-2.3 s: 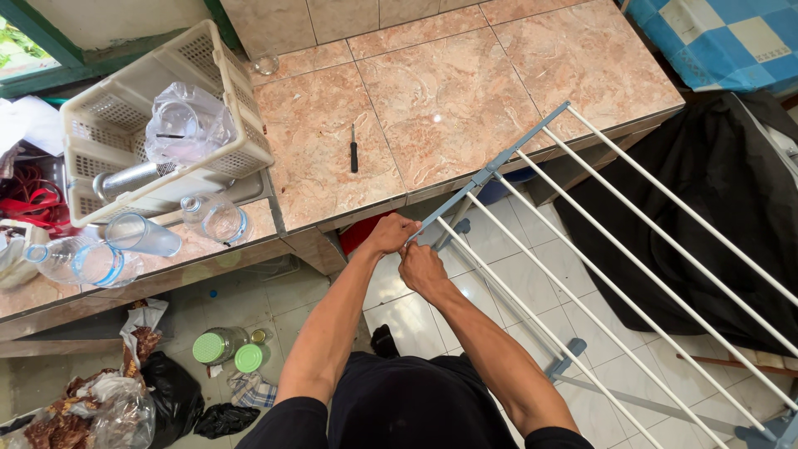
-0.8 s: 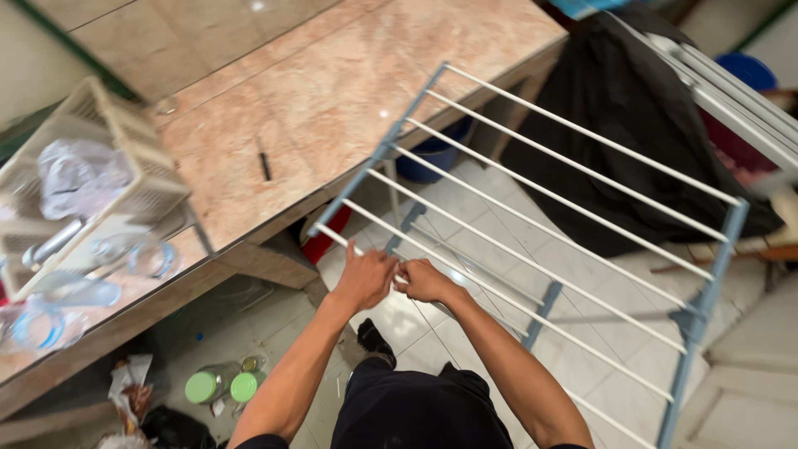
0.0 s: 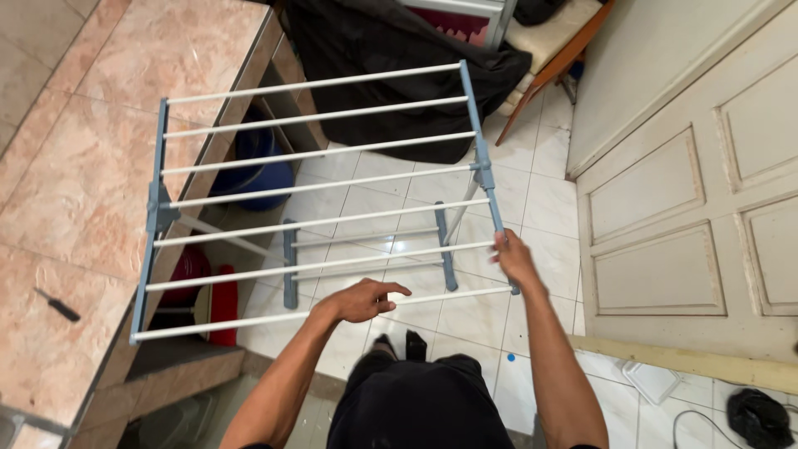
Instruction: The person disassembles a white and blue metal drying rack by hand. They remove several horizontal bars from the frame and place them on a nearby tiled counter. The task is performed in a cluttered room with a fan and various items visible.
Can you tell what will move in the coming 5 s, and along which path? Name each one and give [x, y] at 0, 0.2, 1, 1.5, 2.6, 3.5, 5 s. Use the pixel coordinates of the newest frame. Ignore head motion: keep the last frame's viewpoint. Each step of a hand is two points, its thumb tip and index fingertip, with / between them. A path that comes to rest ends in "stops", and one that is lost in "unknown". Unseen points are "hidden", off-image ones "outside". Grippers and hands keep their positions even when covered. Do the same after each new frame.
white and blue drying rack: [322, 193] [327, 187] [290, 148] [279, 123] [274, 118] [280, 121] [272, 118]
white metal rod: [337, 311] [340, 303] [339, 233] [348, 189] [324, 197] stops
left hand: [394, 307]/[407, 294] [400, 295]/[411, 286] [397, 203]/[401, 196] [397, 153]/[397, 149] [389, 158]/[374, 179] [398, 150]/[387, 168] [423, 131]/[412, 147]
right hand: [497, 232]/[493, 238] [498, 219]/[493, 227] [459, 125]/[459, 138] [436, 76]/[438, 92] [464, 92]/[451, 117] [470, 94]/[452, 119] [472, 98]/[453, 124]

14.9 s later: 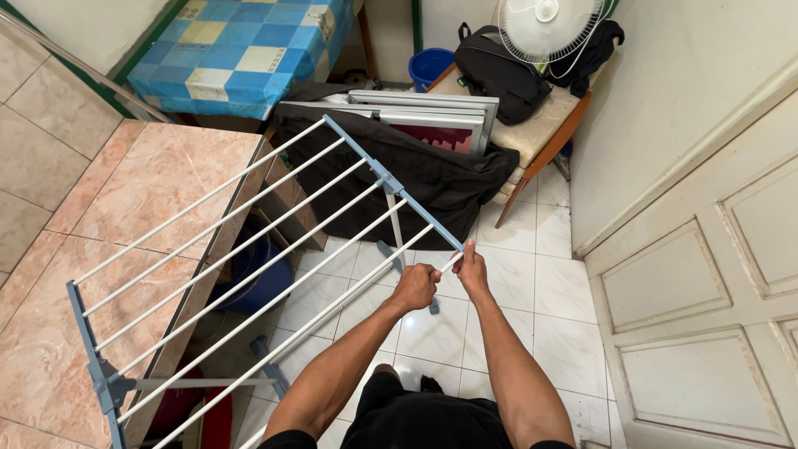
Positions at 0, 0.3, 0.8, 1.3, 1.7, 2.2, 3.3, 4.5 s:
left hand: [441, 272]/[435, 283] [445, 278]/[434, 278] [442, 273]/[433, 284] [443, 270]/[432, 285] [440, 279]/[429, 284] [377, 330]/[371, 339] [389, 327]/[385, 333] [395, 315]/[393, 327]
right hand: [472, 241]/[452, 263] [472, 241]/[451, 262] [471, 241]/[450, 263] [458, 241]/[457, 241] [451, 250]/[455, 242] [459, 246]/[454, 245] [472, 245]/[460, 245] [438, 266]/[439, 274]

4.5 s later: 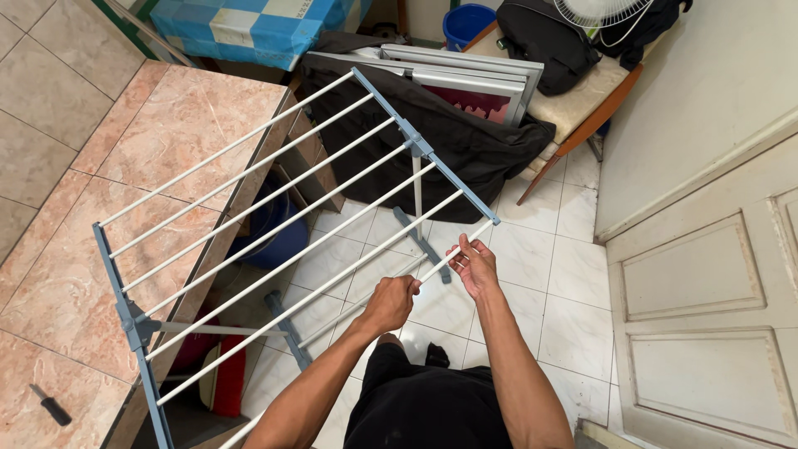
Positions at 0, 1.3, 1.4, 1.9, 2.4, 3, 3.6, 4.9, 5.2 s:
left hand: [419, 280]/[415, 291] [422, 276]/[415, 289] [425, 277]/[417, 285] [428, 271]/[422, 281] [436, 271]/[425, 277] [434, 264]/[428, 276] [438, 265]/[428, 271] stops
right hand: [464, 234]/[463, 243] [454, 246]/[452, 241] [452, 242]/[452, 243] [452, 241]/[451, 244] [452, 241]/[451, 243] [453, 249]/[449, 245] [443, 246]/[442, 250] stops

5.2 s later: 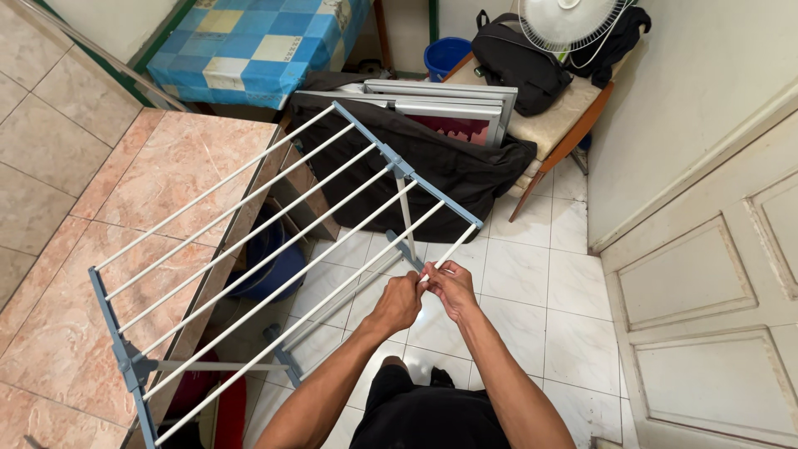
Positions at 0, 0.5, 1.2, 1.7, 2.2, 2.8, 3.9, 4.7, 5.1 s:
white metal rod: [357, 342] [356, 345] [359, 347] [378, 327] [362, 332] [347, 316] outside [53, 447] [32, 426]
left hand: [426, 281]/[416, 287] [425, 281]/[417, 291] [430, 288]/[420, 283] [403, 313]/[397, 317] [308, 370]/[312, 362] [380, 431]/[381, 418] outside outside outside
right hand: [428, 262]/[429, 265] [435, 262]/[435, 266] [436, 259]/[438, 265] [480, 237]/[474, 231] [488, 262]/[492, 247] [354, 394]/[342, 367] outside outside/[45, 430] [52, 397]/[63, 371]

